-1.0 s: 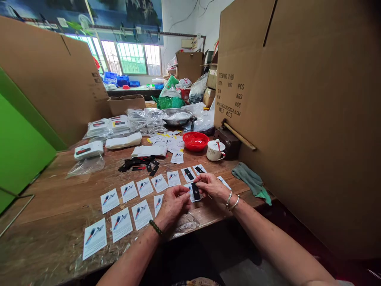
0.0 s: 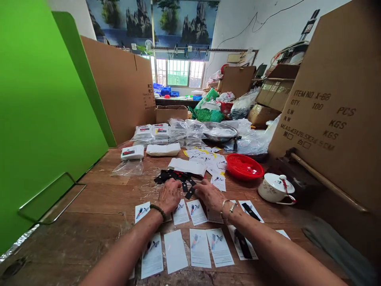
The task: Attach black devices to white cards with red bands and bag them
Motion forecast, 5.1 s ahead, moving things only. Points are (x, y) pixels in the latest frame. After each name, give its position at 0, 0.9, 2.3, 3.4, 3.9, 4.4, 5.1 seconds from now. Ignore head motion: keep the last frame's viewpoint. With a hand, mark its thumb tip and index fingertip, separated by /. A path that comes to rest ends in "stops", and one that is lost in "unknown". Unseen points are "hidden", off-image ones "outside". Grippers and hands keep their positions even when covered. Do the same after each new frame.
black rectangular device: (190, 192) (216, 210) stops
black rectangular device: hidden hidden hidden (195, 211) (204, 251) (202, 246) (202, 246)
left hand: (177, 190)/(182, 191) (180, 185)/(176, 183) (180, 186)/(179, 181) (196, 221)/(191, 216) (184, 223)/(184, 221) (180, 180)/(183, 178) (178, 181)/(181, 182)
right hand: (199, 192)/(193, 191) (219, 201)/(215, 206) (195, 183)/(196, 181) (221, 230)/(214, 230) (202, 234)/(199, 233) (196, 182)/(193, 180) (190, 180)/(187, 175)

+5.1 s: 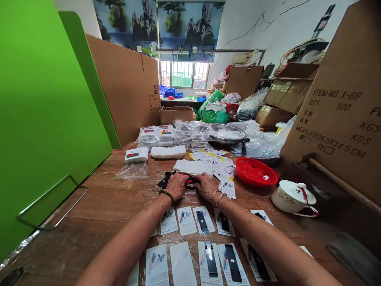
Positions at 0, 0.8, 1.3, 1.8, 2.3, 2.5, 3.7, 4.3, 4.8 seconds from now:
black rectangular device: hidden (198, 189) (188, 206) (190, 222) stops
black rectangular device: hidden (169, 200) (164, 223) (172, 227) (169, 211) (165, 221) (168, 224) stops
black rectangular device: hidden hidden hidden hidden hidden hidden (185, 183) (162, 205) (140, 221)
black rectangular device: hidden hidden hidden hidden hidden hidden hidden (146, 189) (123, 243)
left hand: (184, 186)/(187, 187) (172, 210)/(164, 208) (169, 239)/(161, 230) (176, 241)/(170, 233) (152, 227)/(153, 224) (146, 228)/(152, 224) (159, 191)/(160, 187) (147, 197)/(139, 195) (125, 257)/(114, 258)
right hand: (196, 184)/(193, 179) (199, 183)/(198, 184) (192, 204)/(191, 204) (188, 227)/(184, 226) (172, 208)/(173, 208) (172, 223)/(170, 231) (188, 190)/(188, 190) (158, 208)/(157, 208) (129, 230)/(130, 235)

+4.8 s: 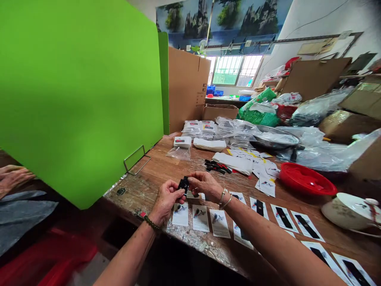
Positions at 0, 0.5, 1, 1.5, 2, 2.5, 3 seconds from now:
black rectangular device: (187, 182) (194, 186) stops
black rectangular device: (182, 186) (184, 210) (182, 211) stops
black rectangular device: hidden (172, 205) (179, 206) (199, 214) stops
black rectangular device: hidden hidden hidden hidden hidden (234, 166) (218, 219)
left hand: (188, 191)/(179, 191) (175, 207)/(169, 208) (184, 210)/(179, 209) (178, 205)/(179, 204) (188, 182)/(190, 183) (211, 168)/(214, 166) (210, 169)/(213, 168)
right hand: (187, 179)/(187, 183) (185, 204)/(183, 203) (180, 201)/(181, 202) (202, 207)/(197, 206) (225, 168)/(226, 167) (238, 167)/(235, 168) (223, 215)/(217, 205)

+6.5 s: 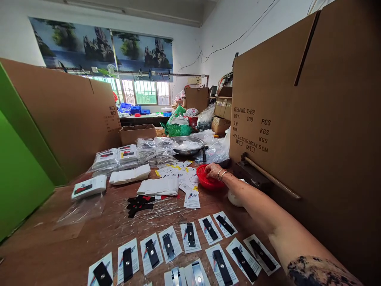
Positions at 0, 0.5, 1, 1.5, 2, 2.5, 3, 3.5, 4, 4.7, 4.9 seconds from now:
bunch of red bands: (207, 172) (210, 167) (200, 168) (177, 254) outside outside outside outside outside outside outside
small red band: hidden hidden hidden hidden hidden hidden outside (229, 273) (226, 224) (232, 229) (232, 229)
right hand: (208, 179)/(205, 176) (212, 169)/(209, 168) (200, 164)/(203, 164) (176, 237)/(177, 237) outside outside (225, 278)/outside (230, 259)/(232, 266) (231, 223)/(226, 226) outside outside

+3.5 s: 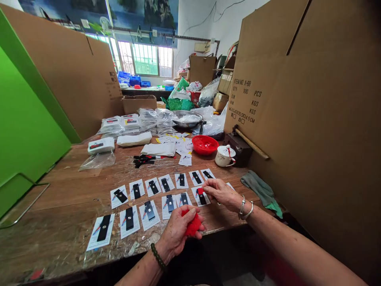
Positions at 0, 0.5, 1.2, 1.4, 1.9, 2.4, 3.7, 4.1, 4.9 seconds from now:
bunch of red bands: (192, 223) (195, 223) (200, 222) (199, 220) (202, 215) (202, 214) (201, 213) (201, 213) (201, 220)
small red band: (201, 191) (206, 173) (209, 175) stops
small red band: hidden hidden hidden (200, 204) (234, 188) hidden (232, 193) stops
small red band: hidden hidden hidden hidden hidden hidden (206, 207) (218, 189) hidden
left hand: (200, 208)/(200, 211) (204, 208)/(202, 211) (212, 212)/(209, 211) (209, 209)/(206, 208) (207, 214)/(204, 208) (206, 209)/(204, 205) (205, 205)/(199, 204) (201, 206)/(198, 204) (206, 211)/(198, 208)
right hand: (203, 186)/(204, 191) (211, 173)/(206, 175) (199, 207)/(202, 210) (199, 201)/(204, 205) (236, 186)/(234, 188) (215, 201)/(216, 205) (209, 209)/(213, 212) (220, 191)/(222, 191) (202, 206)/(206, 211)

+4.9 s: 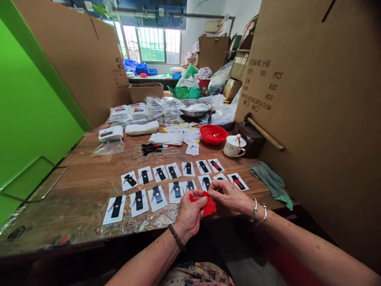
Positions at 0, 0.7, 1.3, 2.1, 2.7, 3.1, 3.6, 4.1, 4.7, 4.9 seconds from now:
bunch of red bands: (206, 205) (205, 206) (202, 205) (192, 197) (186, 198) (188, 200) (177, 198) (168, 198) (163, 202) (158, 201)
small red band: hidden hidden (205, 180) (191, 168) (187, 169) stops
left hand: (211, 197)/(203, 194) (211, 200)/(203, 195) (205, 198)/(200, 195) (192, 192)/(188, 187) (188, 185)/(182, 186) (189, 186)/(185, 188) (177, 190)/(173, 188) (169, 195)/(165, 188) (163, 199)/(159, 191) (159, 199)/(154, 191)
right hand: (207, 192)/(211, 197) (207, 191)/(209, 194) (208, 179)/(207, 181) (192, 164)/(194, 167) (187, 189)/(189, 190) (188, 187)/(189, 189) (193, 179)/(194, 182) (192, 183)/(192, 186) (199, 201)/(201, 200) (200, 203)/(203, 203)

